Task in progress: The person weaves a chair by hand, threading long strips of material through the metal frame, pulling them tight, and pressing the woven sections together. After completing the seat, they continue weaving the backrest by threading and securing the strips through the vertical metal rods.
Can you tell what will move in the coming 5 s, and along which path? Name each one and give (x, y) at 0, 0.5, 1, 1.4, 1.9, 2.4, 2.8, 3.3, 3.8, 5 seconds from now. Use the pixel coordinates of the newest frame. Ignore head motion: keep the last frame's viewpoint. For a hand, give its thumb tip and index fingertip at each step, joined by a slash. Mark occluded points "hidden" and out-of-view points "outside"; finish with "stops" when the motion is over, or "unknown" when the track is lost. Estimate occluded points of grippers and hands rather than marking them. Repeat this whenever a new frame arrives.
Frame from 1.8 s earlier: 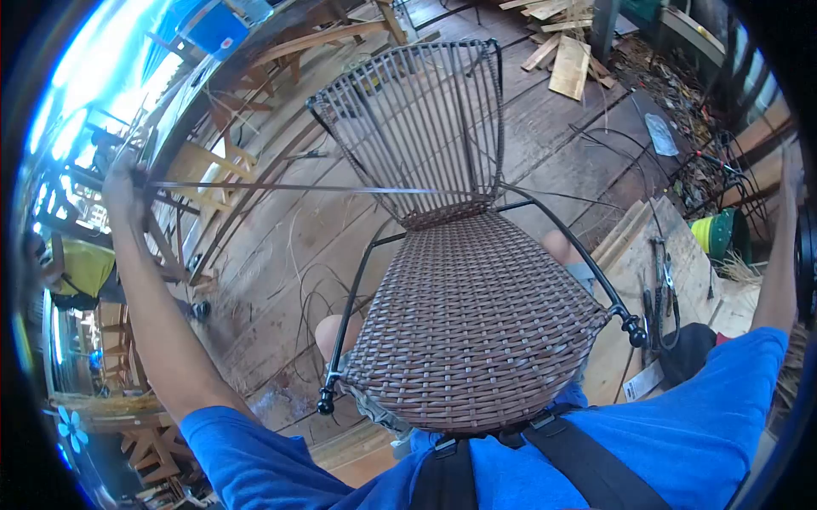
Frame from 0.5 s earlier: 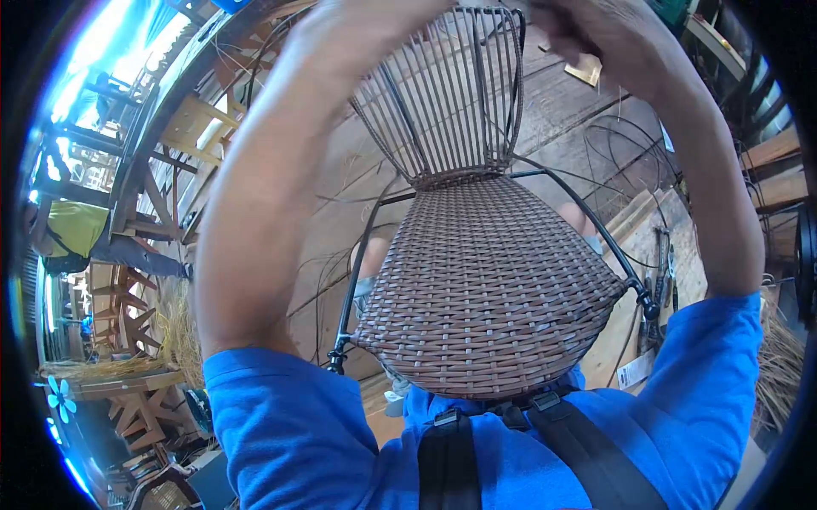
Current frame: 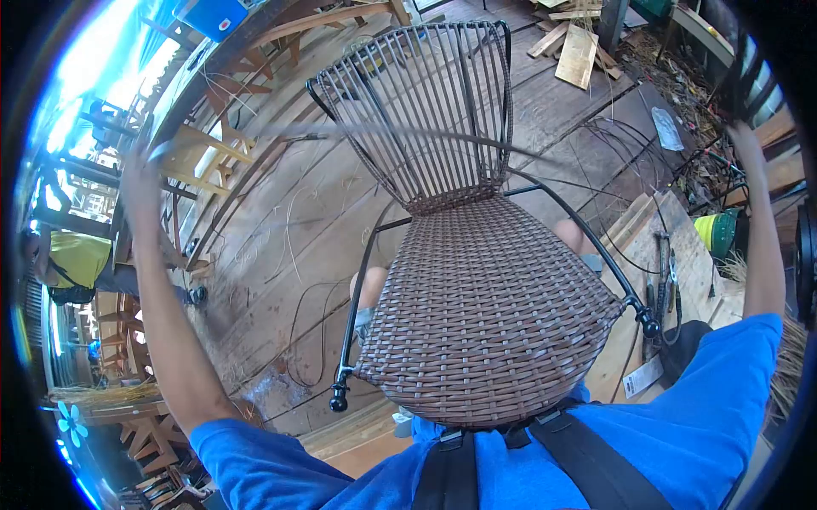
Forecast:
long brown weaving strip: (370, 130) (383, 27) (504, 90) (489, 141) (486, 129) (484, 150) (462, 130) (421, 98) (373, 171) (568, 180)
left hand: (158, 158)/(157, 140) (207, 117)/(209, 99) (443, 63)/(410, 54) (303, 191)/(282, 219) (373, 167)/(347, 178) (241, 225)/(245, 235) (488, 42)/(478, 43) (146, 213)/(141, 204) (398, 76)/(385, 74) (313, 175)/(297, 189)
right hand: (723, 112)/(725, 106) (686, 87)/(686, 81) (535, 21)/(532, 28) (709, 126)/(704, 111) (610, 123)/(608, 113) (733, 145)/(739, 151) (563, 34)/(551, 30) (748, 144)/(748, 130) (554, 51)/(554, 58) (668, 103)/(667, 90)

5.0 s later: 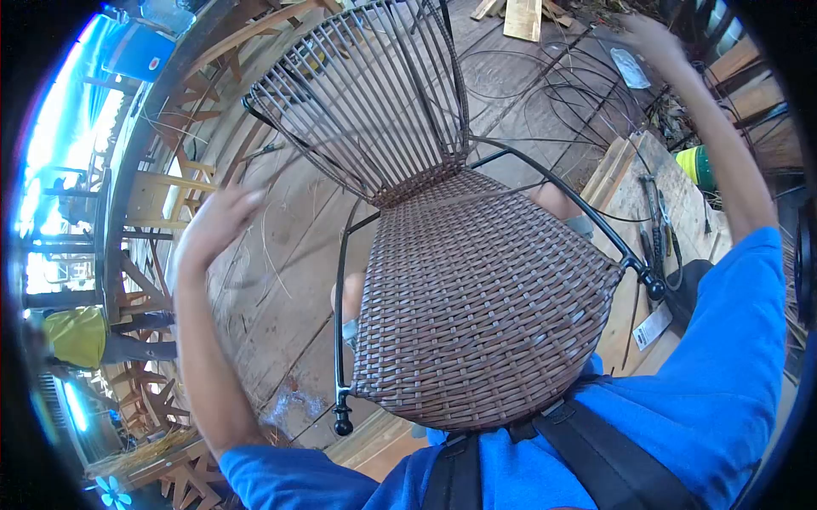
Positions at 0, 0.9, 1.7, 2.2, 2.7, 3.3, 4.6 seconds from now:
long brown weaving strip: (536, 140) (466, 117) (443, 94) (450, 107) (466, 116) (459, 114) (416, 117)
left hand: (258, 202)/(247, 220) (440, 129)/(439, 118) (415, 97)/(408, 95) (427, 106)/(423, 99) (423, 132)/(411, 131) (425, 134)/(410, 132) (373, 154)/(368, 161)
right hand: (631, 41)/(628, 27) (492, 95)/(489, 80) (463, 108)/(464, 108) (473, 116)/(470, 115) (529, 127)/(528, 123) (525, 113)/(519, 105) (471, 94)/(468, 88)

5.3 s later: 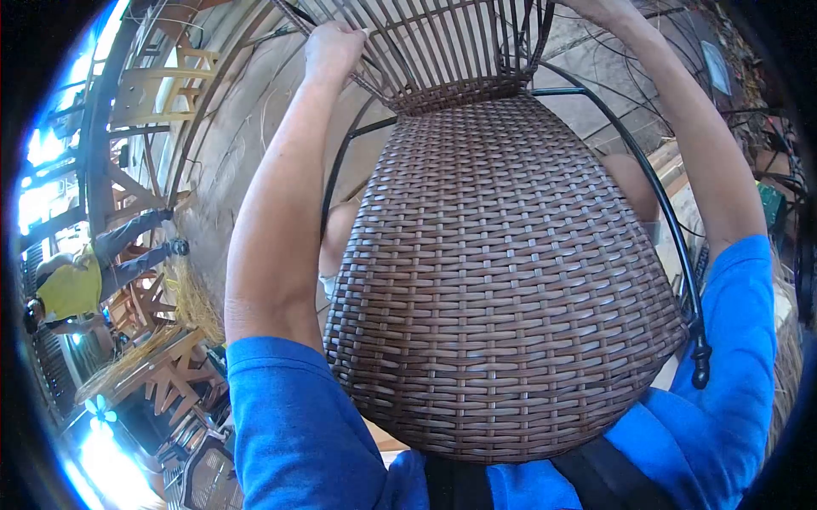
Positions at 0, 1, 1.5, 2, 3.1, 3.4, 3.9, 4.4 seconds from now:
long brown weaving strip: (434, 13) (357, 101) (380, 63) (257, 156) (265, 96) (286, 127) (278, 107) (198, 203)
left hand: (366, 31)/(353, 39) (203, 366)/(205, 369) (295, 159)/(280, 144) (182, 257)/(184, 249) (238, 248)/(245, 244) (259, 167)/(272, 152) (202, 219)/(206, 205) (160, 305)/(158, 296)
right hand: outside (540, 4)/outside (511, 157)/(517, 127) (354, 101)/(335, 65) (335, 86)/(339, 79) (214, 252)/(213, 246) (179, 284)/(179, 267) (261, 150)/(259, 143)

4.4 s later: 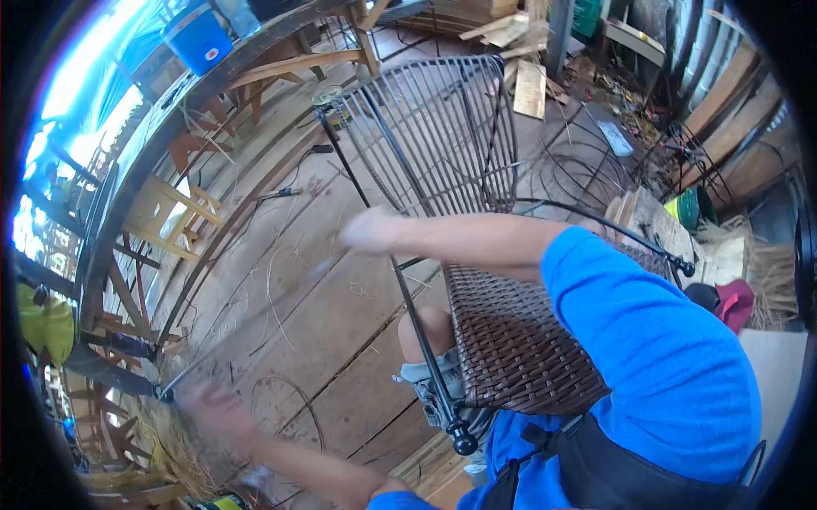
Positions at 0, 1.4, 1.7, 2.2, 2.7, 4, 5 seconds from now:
long brown weaving strip: (287, 293) (360, 258) (247, 334) (190, 398) (257, 332) (359, 220) (280, 270)
left hand: (212, 394)/(210, 384) (381, 284)/(385, 280) (273, 302)/(274, 287) (310, 282)/(310, 269) (335, 264)/(337, 257) (208, 283)/(219, 271) (333, 220)/(341, 217)
right hand: (348, 260)/(342, 257) (367, 244)/(366, 242) (264, 317)/(241, 308) (235, 337)/(206, 330) (220, 310)/(216, 291) (297, 254)/(275, 231) (239, 266)/(225, 249)

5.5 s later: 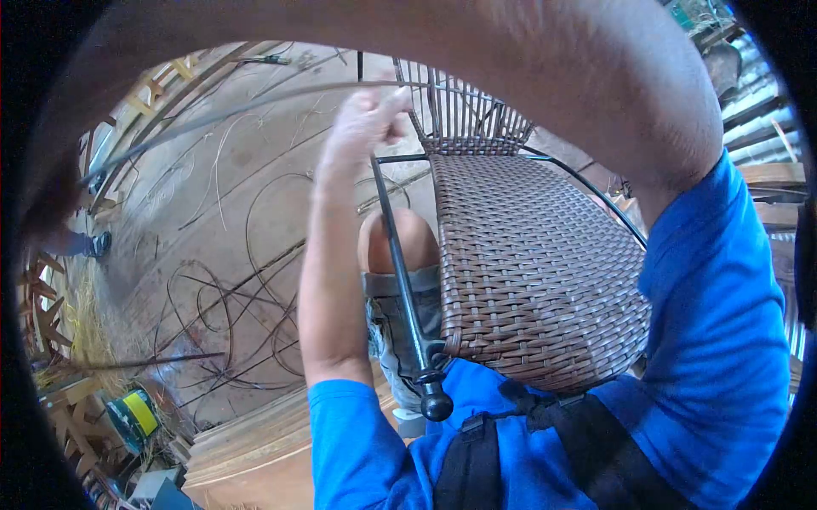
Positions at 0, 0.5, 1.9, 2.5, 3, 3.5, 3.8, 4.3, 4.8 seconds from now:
long brown weaving strip: (255, 102) (334, 135) (596, 123) (609, 140) (572, 123) (541, 137) (541, 146) (529, 113) (519, 142)
left hand: (317, 84)/(330, 84) (149, 300)/(161, 295) (542, 156)/(530, 153) (589, 163)/(573, 161) (553, 124)/(541, 115) (529, 133)/(523, 127) (528, 137)/(532, 134) (546, 158)/(542, 153) (517, 128)/(514, 134)
right hand: (125, 121)/(144, 89) (596, 158)/(595, 153) (614, 141)/(612, 134) (636, 131)/(619, 129) (569, 131)/(561, 145) (552, 146)/(544, 157) (545, 164)/(543, 173) (564, 148)/(558, 155) (544, 153)/(531, 146)

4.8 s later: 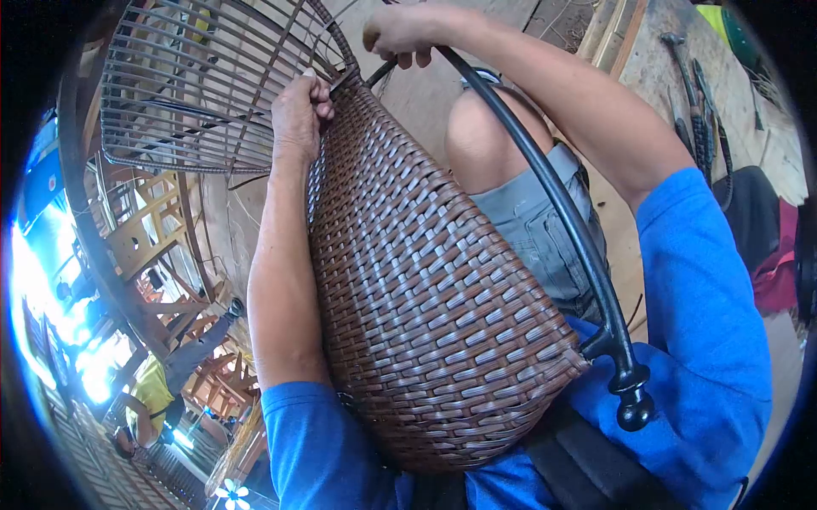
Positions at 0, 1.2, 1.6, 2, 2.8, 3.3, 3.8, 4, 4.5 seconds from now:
long brown weaving strip: (334, 83) (344, 69) (351, 63) (337, 48) (323, 54) (342, 68) (343, 75) (341, 74) (316, 50)
left hand: (313, 76)/(316, 90) (328, 72)/(343, 91) (327, 85)/(325, 110) (319, 85)/(323, 106) (323, 88)/(340, 96) (327, 88)/(342, 98) (291, 78)/(318, 105) (281, 71)/(300, 95) (297, 72)/(304, 106)
right hand: (385, 50)/(374, 47) (354, 70)/(366, 64) (377, 70)/(354, 68) (364, 63)/(353, 64) (350, 63)/(354, 62) (352, 71)/(355, 62) (356, 66)/(357, 63) (353, 67)/(356, 63) (346, 54)/(351, 59)

